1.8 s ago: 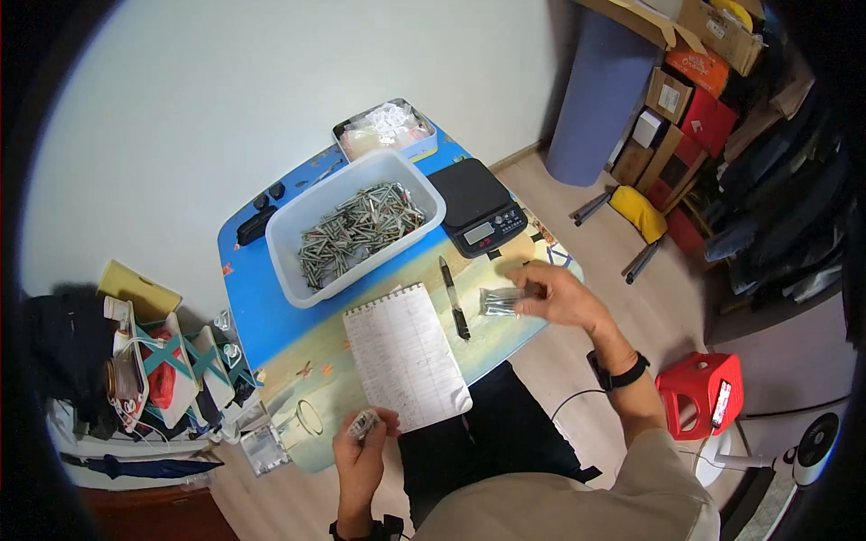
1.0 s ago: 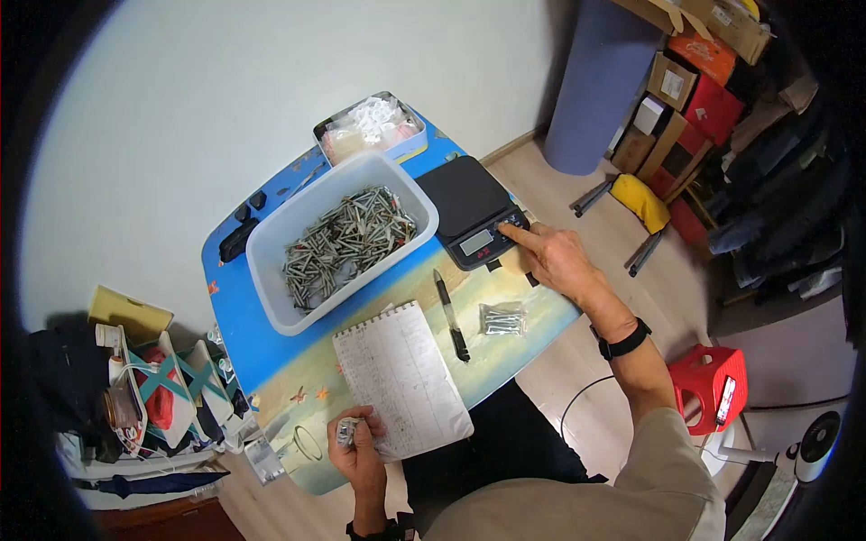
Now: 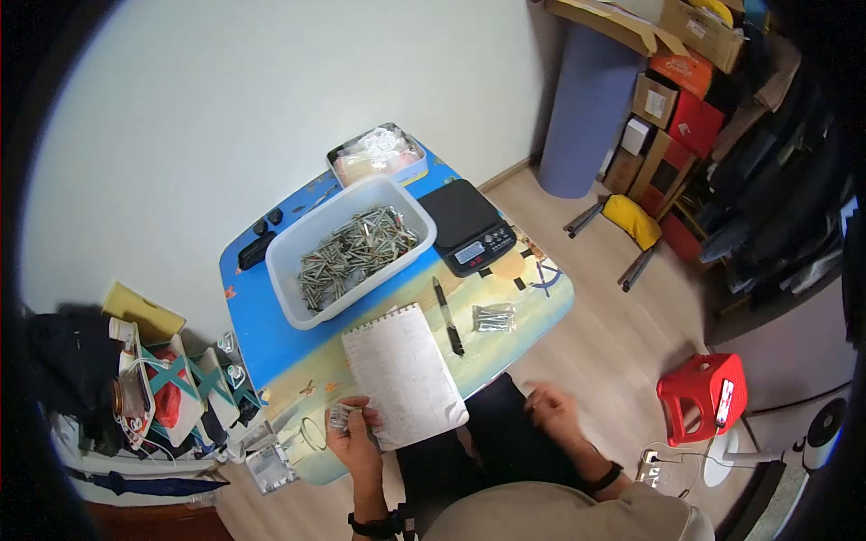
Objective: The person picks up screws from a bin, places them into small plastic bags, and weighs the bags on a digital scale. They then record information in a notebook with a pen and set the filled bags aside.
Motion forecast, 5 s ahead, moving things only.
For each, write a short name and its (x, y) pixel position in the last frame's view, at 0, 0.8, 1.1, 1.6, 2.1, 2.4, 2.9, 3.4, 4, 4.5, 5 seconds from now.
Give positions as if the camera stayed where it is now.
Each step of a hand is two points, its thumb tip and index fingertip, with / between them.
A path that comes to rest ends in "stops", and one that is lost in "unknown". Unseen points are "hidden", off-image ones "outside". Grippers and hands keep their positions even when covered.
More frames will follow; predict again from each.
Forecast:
small clear bag of screws: (494, 318) (494, 318) (494, 318) (494, 318) (494, 318) (494, 318) (494, 316) (494, 221) (462, 215) stops
right hand: (533, 401)/(524, 394) (499, 410)/(484, 407) (499, 411)/(485, 407) (500, 408)/(486, 405) (501, 402)/(489, 397) (532, 317)/(530, 304) (509, 309)/(517, 311) (502, 194)/(512, 206) (504, 201)/(509, 208) (497, 410)/(495, 405) (501, 399)/(499, 396)

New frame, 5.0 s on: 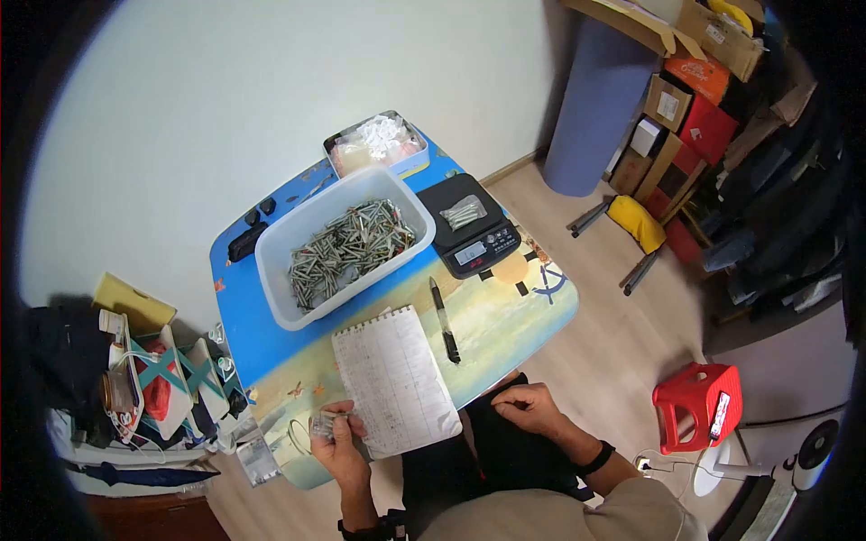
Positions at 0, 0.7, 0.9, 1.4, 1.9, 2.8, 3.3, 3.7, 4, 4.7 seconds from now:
small clear bag of screws: (323, 425) (470, 308) (485, 301) (464, 310) stops
white spiral notebook: (395, 381) (395, 381) (395, 381) (395, 381) (396, 379) (395, 383) (368, 392) (362, 392) (359, 385) (374, 388)
small white paper label: hidden hidden hidden hidden hidden (367, 312) (368, 313) (380, 317) (389, 320) (382, 320)
left hand: (337, 414)/(343, 407) (481, 318)/(472, 311) (489, 308)/(478, 295) (472, 348)/(460, 322) (420, 454)/(409, 424) (415, 448)/(411, 432) (351, 463)/(356, 446) (335, 461)/(341, 445) (333, 458)/(343, 442) (375, 458)/(373, 443)
right hand: (496, 409)/(494, 405) (505, 408)/(504, 402) (508, 408)/(507, 400) (502, 408)/(501, 401) (483, 386)/(480, 381) (437, 283)/(433, 277) (386, 312)/(375, 306) (390, 316)/(389, 308) (396, 309)/(393, 300) (395, 316)/(400, 311)

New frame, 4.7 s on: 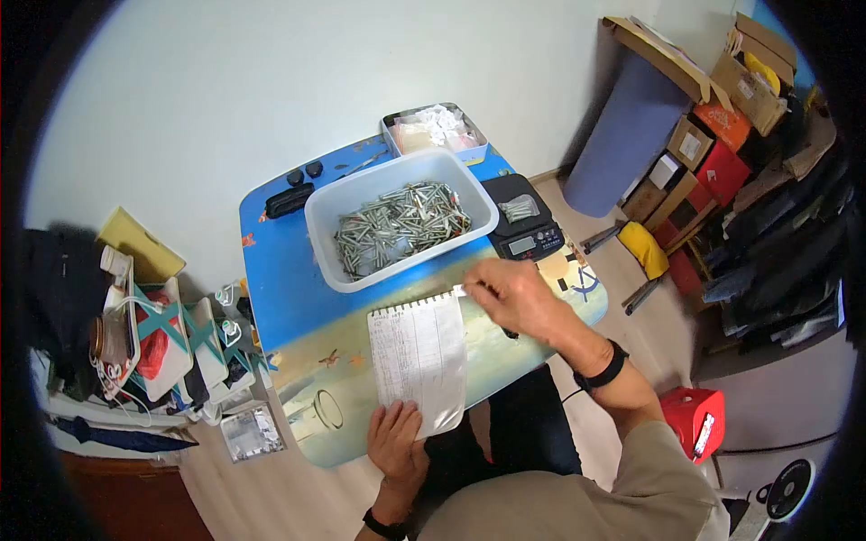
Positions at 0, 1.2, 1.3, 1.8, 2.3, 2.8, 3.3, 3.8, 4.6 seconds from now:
black pen: (507, 330) (476, 295) (476, 292) (495, 345) (470, 344) (477, 361) (471, 364) (480, 359) (482, 357)
left hand: (423, 432)/(418, 417) (431, 392)/(435, 363) (429, 390)/(435, 363) (432, 391)/(435, 365) (430, 391)/(427, 367) stops
right hand: (470, 288)/(475, 284) (489, 309)/(486, 292) (485, 307)/(481, 283) (505, 339)/(478, 320) (450, 345)/(445, 346) (445, 363)/(449, 359) stops

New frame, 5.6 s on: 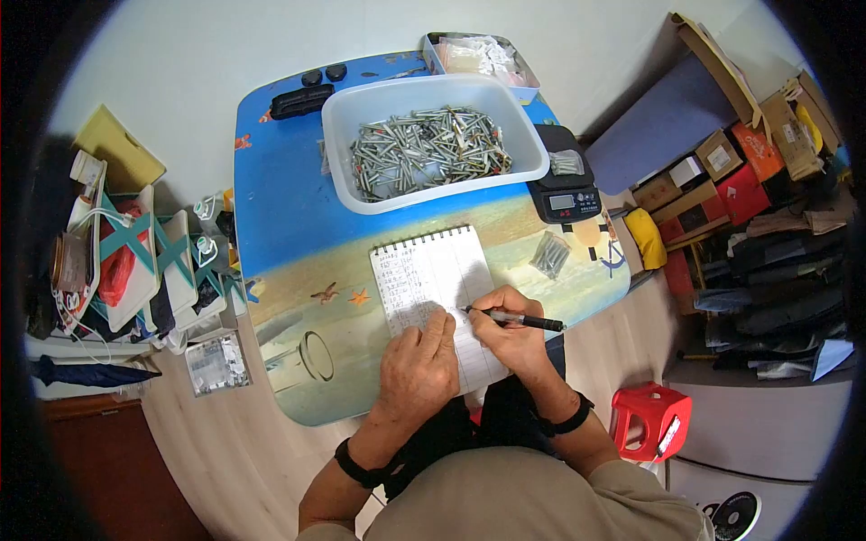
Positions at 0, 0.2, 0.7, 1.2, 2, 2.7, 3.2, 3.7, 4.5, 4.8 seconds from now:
small clear bag of screws: (566, 162) (566, 162) (566, 162) (566, 162) (563, 162) (497, 400) (421, 431) (433, 424) (459, 406) (458, 402)
black pen: (514, 318) (516, 317) (524, 311) (503, 259) (511, 251) stops
small white paper label: hidden hidden hidden hidden hidden hidden hidden (486, 366) (481, 387) (480, 382)
left hand: (445, 347)/(446, 320) (444, 348)/(447, 321) (445, 349)/(448, 323) (445, 349)/(454, 326) (437, 345)/(451, 330) (471, 394)/(497, 381) (393, 432)/(416, 418) (404, 417)/(432, 408) (438, 404)/(452, 388) (438, 403)/(451, 385)
right hand: (473, 312)/(478, 310) (473, 312)/(478, 310) (510, 294)/(507, 275) (511, 255)/(496, 229) (577, 162)/(576, 165) (514, 391)/(514, 387) (465, 321)/(464, 305) (478, 365)/(489, 357) (485, 399)/(481, 395) (485, 387)/(483, 388)

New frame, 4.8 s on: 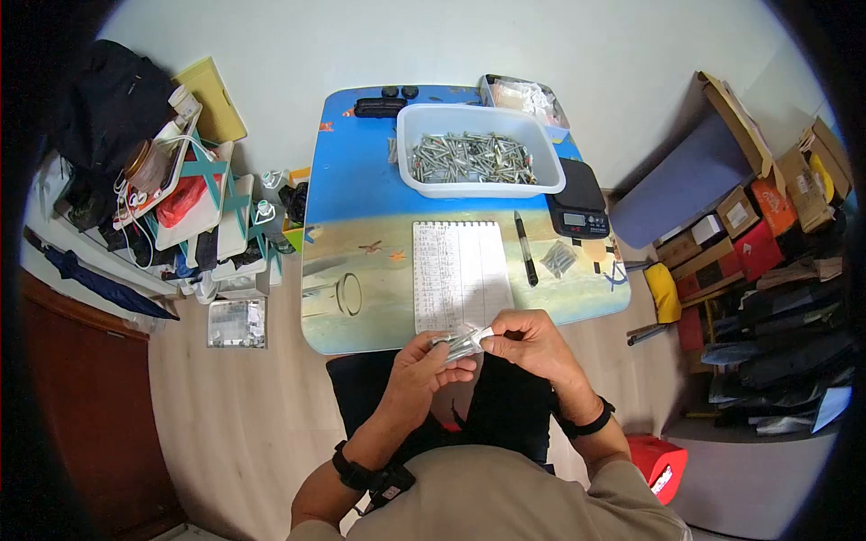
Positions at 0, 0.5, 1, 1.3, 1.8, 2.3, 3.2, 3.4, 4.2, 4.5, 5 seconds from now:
small clear bag of screws: (460, 345) (459, 350) (457, 357) (458, 356) (471, 362) (468, 360) (460, 359) (455, 357) (445, 329) (402, 296) (347, 155)
small white paper label: (482, 334) (477, 341) (471, 345) (472, 345) (490, 346) (478, 359) (465, 363) (463, 365) (442, 330) (398, 297) (346, 154)
left hand: (443, 343)/(457, 335) (442, 344)/(459, 337) (442, 351)/(459, 343) (442, 353)/(458, 342) (454, 358)/(472, 347) (457, 356)/(474, 347) (452, 353)/(467, 342) (459, 363)/(467, 348) (442, 341)/(454, 338) (397, 300)/(409, 307) (352, 159)/(347, 169)
right hand: (486, 338)/(483, 342) (486, 350)/(487, 346) (481, 354)/(480, 351) (484, 348)/(480, 345) (496, 342)/(494, 343) (486, 356)/(488, 355) (476, 361)/(475, 356) (473, 367)/(466, 358) (460, 325)/(466, 328) (423, 312)/(422, 308) (485, 377)/(480, 368)

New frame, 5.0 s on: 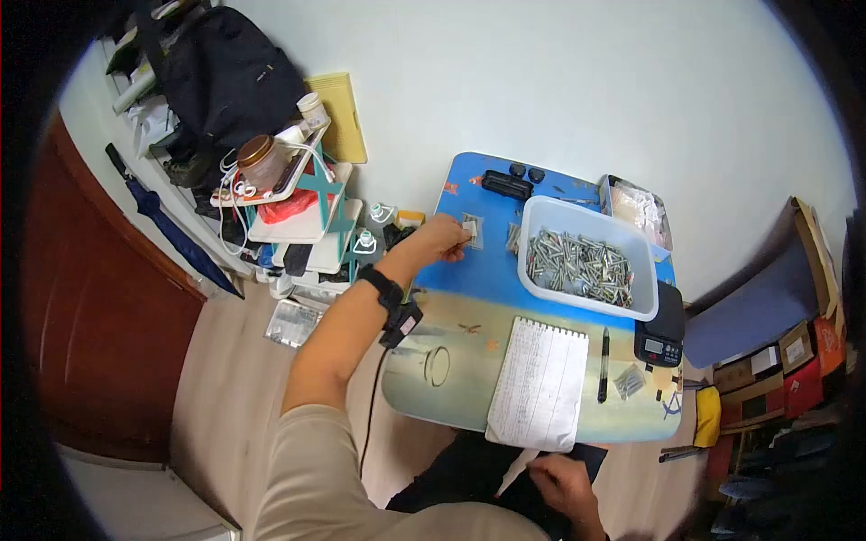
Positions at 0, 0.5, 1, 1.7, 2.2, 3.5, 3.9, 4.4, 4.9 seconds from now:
small clear bag of screws: (471, 231) (502, 233) stops
small clear bag of screws: (629, 381) (629, 381) (629, 381) (629, 381) (629, 381) (635, 384) (627, 385) (639, 396) (642, 427)
small white paper label: (470, 230) (500, 231) stops
left hand: (473, 234)/(465, 241) (495, 236)/(486, 227) (468, 296)/(470, 279) (516, 483)/(525, 480) (523, 472)/(534, 472) (513, 466)/(521, 465) stops
right hand: (533, 473)/(531, 464) (559, 468)/(557, 459) (643, 402)/(651, 390) (680, 373)/(687, 354) (670, 374)/(675, 350) (628, 400)/(650, 377) (640, 384)/(641, 382) (653, 396)/(654, 398) (658, 422)/(657, 423)

